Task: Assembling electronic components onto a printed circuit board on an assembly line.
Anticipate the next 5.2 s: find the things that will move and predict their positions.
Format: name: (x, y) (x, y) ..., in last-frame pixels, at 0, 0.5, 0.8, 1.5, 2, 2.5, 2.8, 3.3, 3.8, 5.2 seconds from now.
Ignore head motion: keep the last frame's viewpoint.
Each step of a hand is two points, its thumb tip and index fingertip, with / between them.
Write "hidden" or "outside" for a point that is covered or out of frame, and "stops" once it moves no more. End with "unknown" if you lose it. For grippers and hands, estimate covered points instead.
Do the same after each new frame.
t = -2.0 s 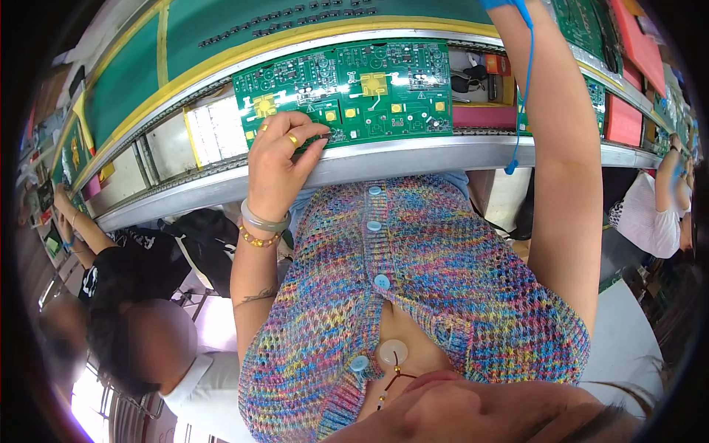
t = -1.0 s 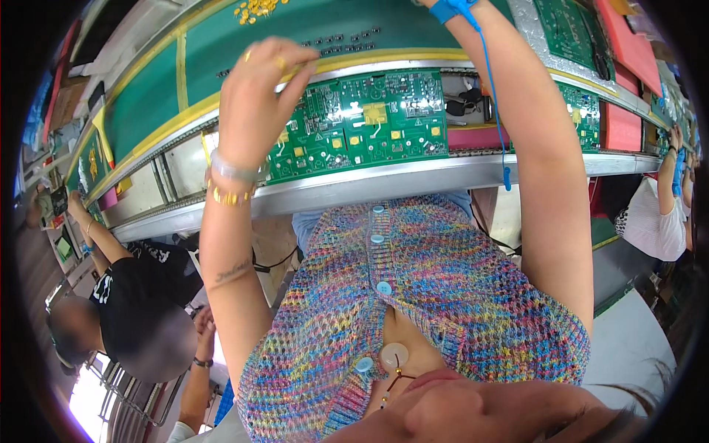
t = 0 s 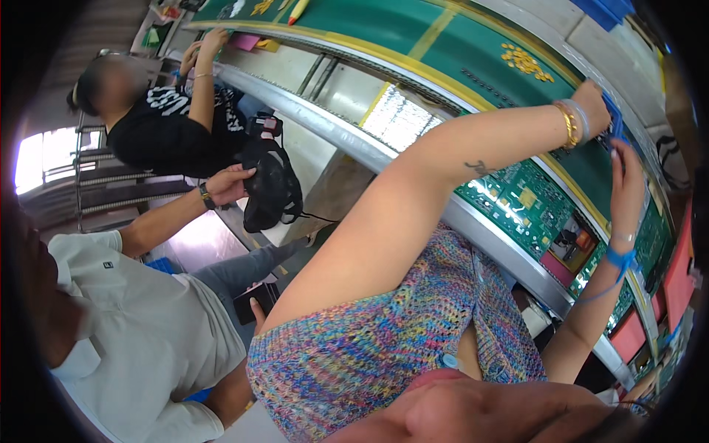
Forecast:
black cylindrical capacitor: hidden hidden (529, 163) (466, 184) (481, 192) (480, 196) (483, 198) (484, 200) hidden hidden
black cylindrical capacitor: hidden hidden (559, 235) (544, 246) (540, 247) (540, 247) (540, 247) (540, 247) hidden hidden
yellow disc capacitor: hidden hidden hidden hidden hidden hidden hidden hidden (500, 54) (500, 128)
left hand: (592, 118)/(590, 114) (588, 131)/(587, 121) (522, 165)/(528, 156) (458, 187)/(466, 179) (470, 196)/(475, 187) (473, 194)/(476, 187) (476, 198)/(482, 189) (506, 121)/(506, 112) (501, 61)/(497, 48) (492, 120)/(506, 121)
right hand: (615, 151)/(615, 140) (561, 235)/(565, 224) (559, 243)/(561, 237) (546, 255)/(553, 246) (513, 265)/(522, 256) (501, 260)/(509, 255) (501, 259)/(508, 254) (502, 259)/(509, 254) (561, 230)/(565, 224) (559, 195)/(560, 200)

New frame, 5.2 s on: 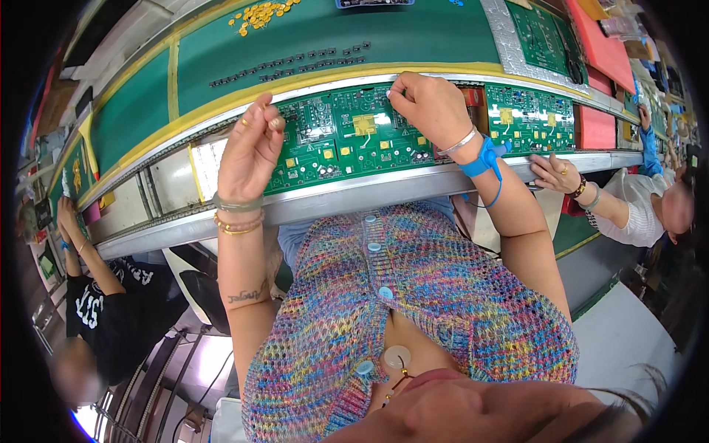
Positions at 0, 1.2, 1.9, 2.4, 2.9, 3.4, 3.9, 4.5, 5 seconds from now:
yellow disc capacitor: (269, 105) (331, 175) (327, 170) (328, 173) hidden hidden hidden hidden hidden
left hand: (253, 110)/(270, 93) (333, 180)/(327, 178) (329, 177)/(322, 176) (331, 176)/(325, 178) (294, 197)/(296, 176) (321, 235)/(315, 207) (286, 236)/(287, 231) (283, 238)/(285, 233) (288, 237)/(290, 231)
right hand: (393, 92)/(401, 95) (455, 6)/(463, 5) (444, 2)/(450, 2) (444, 1)/(451, 2) outside (414, 11)/(412, 5) (383, 20)/(379, 15) (393, 30)/(386, 23) (391, 27)/(385, 21)

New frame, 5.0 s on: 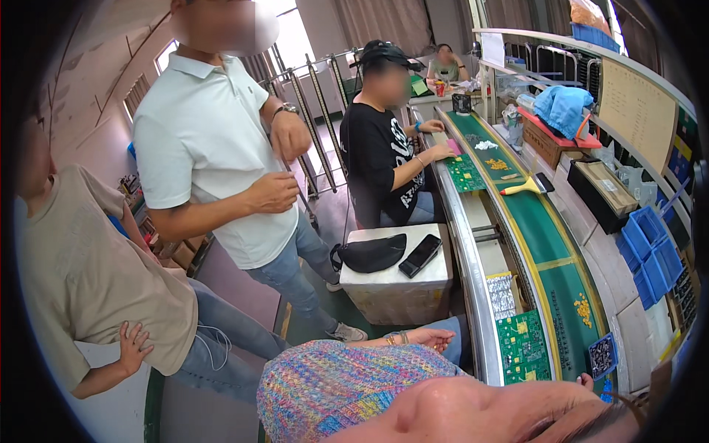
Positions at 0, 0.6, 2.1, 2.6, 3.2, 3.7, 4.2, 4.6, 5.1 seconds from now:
yellow disc capacitor: hidden hidden hidden (489, 386) (488, 337) (490, 334) (497, 322) stops
left hand: (452, 334)/(454, 336) (450, 337)/(455, 338) (475, 389)/(476, 389) (487, 383)/(489, 383) (485, 338)/(488, 334) (486, 334)/(489, 330) (494, 323)/(495, 318) stops
right hand: (577, 382)/(580, 378) (581, 382)/(585, 378) (525, 418)/(530, 416) (524, 388)/(525, 388) (538, 343)/(535, 349) (537, 341)/(536, 349) (543, 367)/(541, 373) (540, 373)/(537, 377) (538, 374)/(537, 378)

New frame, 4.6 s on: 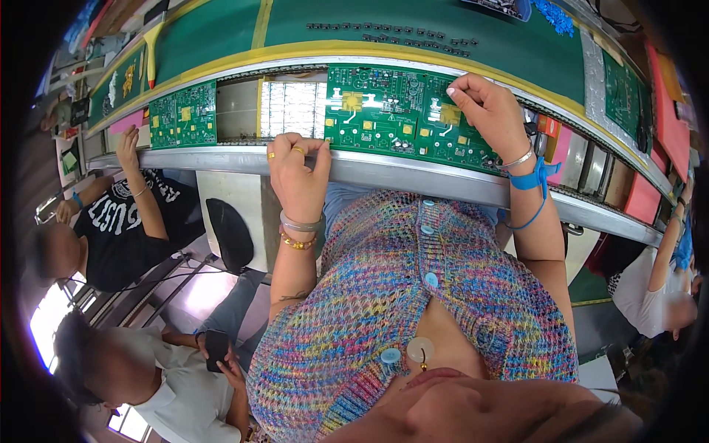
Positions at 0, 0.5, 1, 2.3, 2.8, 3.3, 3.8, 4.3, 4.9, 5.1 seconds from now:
black cylindrical capacitor: hidden hidden hidden hidden hidden hidden hidden (511, 17) (413, 103) (479, 30)
right hand: (452, 92)/(455, 94) (451, 94)/(456, 93) (451, 94)/(455, 93) (523, 1)/outside outside outside (531, 77)/(528, 62) (504, 98)/(500, 88) (480, 108)/(479, 103) (520, 21)/(520, 10)

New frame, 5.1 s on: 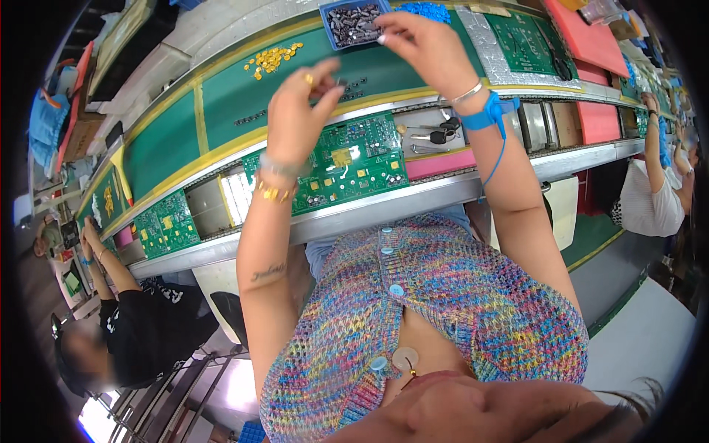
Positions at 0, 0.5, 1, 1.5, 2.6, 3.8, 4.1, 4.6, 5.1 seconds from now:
green circuit board panel: (328, 163) (324, 164) (348, 162) (352, 158) (352, 158) (350, 157) (361, 152) (481, 131) (506, 128)
green circuit board panel: (165, 224) (165, 224) (165, 224) (165, 224) (165, 224) (166, 216) (174, 211) (242, 188) (339, 159)
black cylindrical capacitor: (339, 82) (320, 52) (320, 52) hidden hidden hidden hidden hidden hidden
left hand: (342, 100)/(339, 78) (253, 190)/(245, 172) (265, 210)/(273, 193) (309, 88)/(300, 69) (233, 72)/(223, 66) (148, 229)/(146, 231) (156, 231)/(155, 233) (214, 221)/(211, 217) (297, 204)/(296, 201)
right hand: (389, 43)/(387, 33) (426, 37)/(428, 33) (406, 36)/(402, 29) (349, 2)/outside (417, 76)/(416, 70) (291, 230)/(281, 223) (297, 207)/(290, 205) (418, 166)/(420, 160) (416, 132)/(422, 132)

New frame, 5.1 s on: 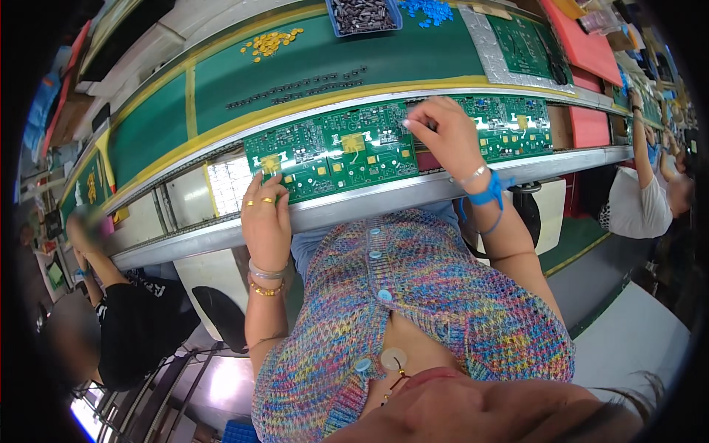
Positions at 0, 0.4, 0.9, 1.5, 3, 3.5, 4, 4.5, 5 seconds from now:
left hand: (285, 196)/(284, 193) (302, 193)/(296, 190) (306, 194)/(300, 188) (315, 200)/(307, 197) (334, 191)/(328, 193) (274, 118)/(269, 110) (257, 56)/(253, 51) (256, 70)/(256, 67) (237, 184)/(235, 178)
right hand: (412, 125)/(418, 125) (378, 112)/(386, 114) (379, 113)/(385, 116) (429, 26)/(432, 22) (427, 73)/(429, 73) (407, 87)/(408, 86) (346, 141)/(353, 137) (295, 127)/(305, 127) (302, 124)/(313, 124)

